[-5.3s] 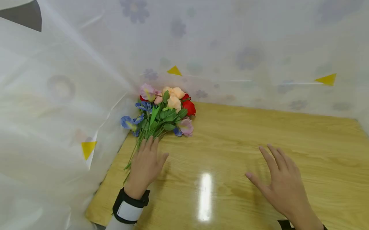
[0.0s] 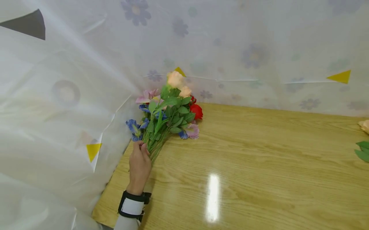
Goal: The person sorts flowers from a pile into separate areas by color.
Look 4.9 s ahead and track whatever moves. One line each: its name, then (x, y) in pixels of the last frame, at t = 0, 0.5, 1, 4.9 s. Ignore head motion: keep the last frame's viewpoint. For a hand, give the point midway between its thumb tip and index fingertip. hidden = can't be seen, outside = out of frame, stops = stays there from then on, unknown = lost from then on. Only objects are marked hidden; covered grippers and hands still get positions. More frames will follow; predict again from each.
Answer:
peach rose: hidden (171, 42) (192, 51) (368, 139)
peach rose: (185, 92) (185, 92) (185, 92) (206, 31)

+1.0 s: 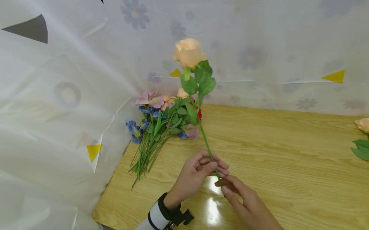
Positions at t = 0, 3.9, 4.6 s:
peach rose: (190, 53) (359, 136) (359, 136)
peach rose: (183, 93) (203, 33) (332, 30)
left hand: (218, 163) (178, 144) (226, 170)
right hand: (224, 183) (326, 182) (233, 167)

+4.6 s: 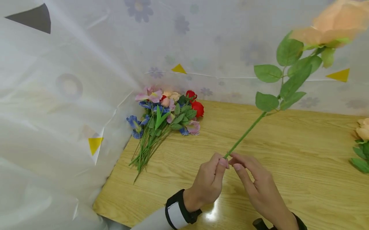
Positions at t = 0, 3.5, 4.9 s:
peach rose: (337, 24) (330, 129) (330, 129)
small red rose: (191, 95) (204, 22) (283, 44)
left hand: (228, 165) (180, 138) (187, 142)
right hand: (234, 162) (325, 182) (274, 172)

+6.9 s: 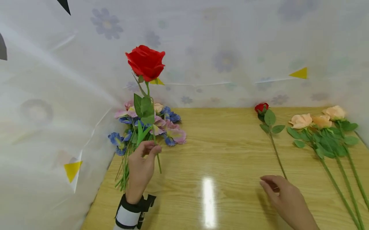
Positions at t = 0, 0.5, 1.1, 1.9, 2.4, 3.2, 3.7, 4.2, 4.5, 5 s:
large red rose: (146, 63) (146, 60) (176, 40) (266, 105) (244, 112) (249, 111) (252, 111) stops
pink iris: (175, 134) (175, 134) (175, 134) (175, 134) (175, 134) (175, 134) (177, 130) (175, 110) (185, 99) (230, 106)
left hand: (160, 147) (205, 155) (201, 147) (178, 148) (147, 159) (148, 160) (148, 165) (154, 157) (175, 158) (211, 170)
right hand: (261, 180) (221, 181) (236, 181) (300, 188) (293, 186) (291, 195) (292, 193) (281, 183) (247, 179) (210, 167)

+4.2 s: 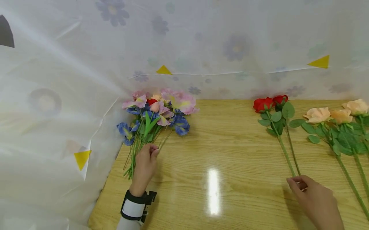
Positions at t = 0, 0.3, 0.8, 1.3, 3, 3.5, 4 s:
small red rose: (280, 100) (280, 100) (280, 100) (280, 100) hidden hidden (301, 107)
large red rose: (263, 105) (263, 105) (263, 105) (263, 105) hidden hidden (283, 112)
pink iris: (181, 102) (192, 91) (241, 99) (237, 98) (266, 128) stops
blue iris: (180, 125) (180, 125) (180, 125) (180, 125) (182, 124) (181, 114) (183, 103)
left hand: (161, 149) (181, 151) (218, 165) (212, 163) (168, 162) (171, 160) (182, 155)
right hand: (291, 180) (255, 175) (217, 161) (230, 157) unknown

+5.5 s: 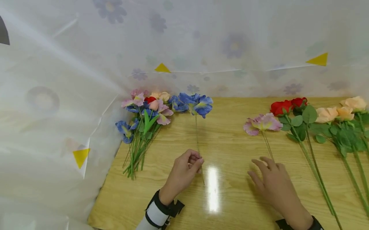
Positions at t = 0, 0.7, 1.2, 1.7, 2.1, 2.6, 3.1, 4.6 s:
blue iris: (196, 104) (205, 102) (230, 115) stops
pink tulip: (154, 105) (154, 105) (154, 105) (154, 105) (155, 106) (139, 87) (176, 92) (199, 92)
left hand: (205, 160) (202, 154) (139, 150) (141, 146) (144, 148) (141, 138) (183, 146) (211, 152)
right hand: (250, 169) (222, 170) (241, 170) (243, 174) (238, 176) (239, 177) (238, 179) (209, 168)

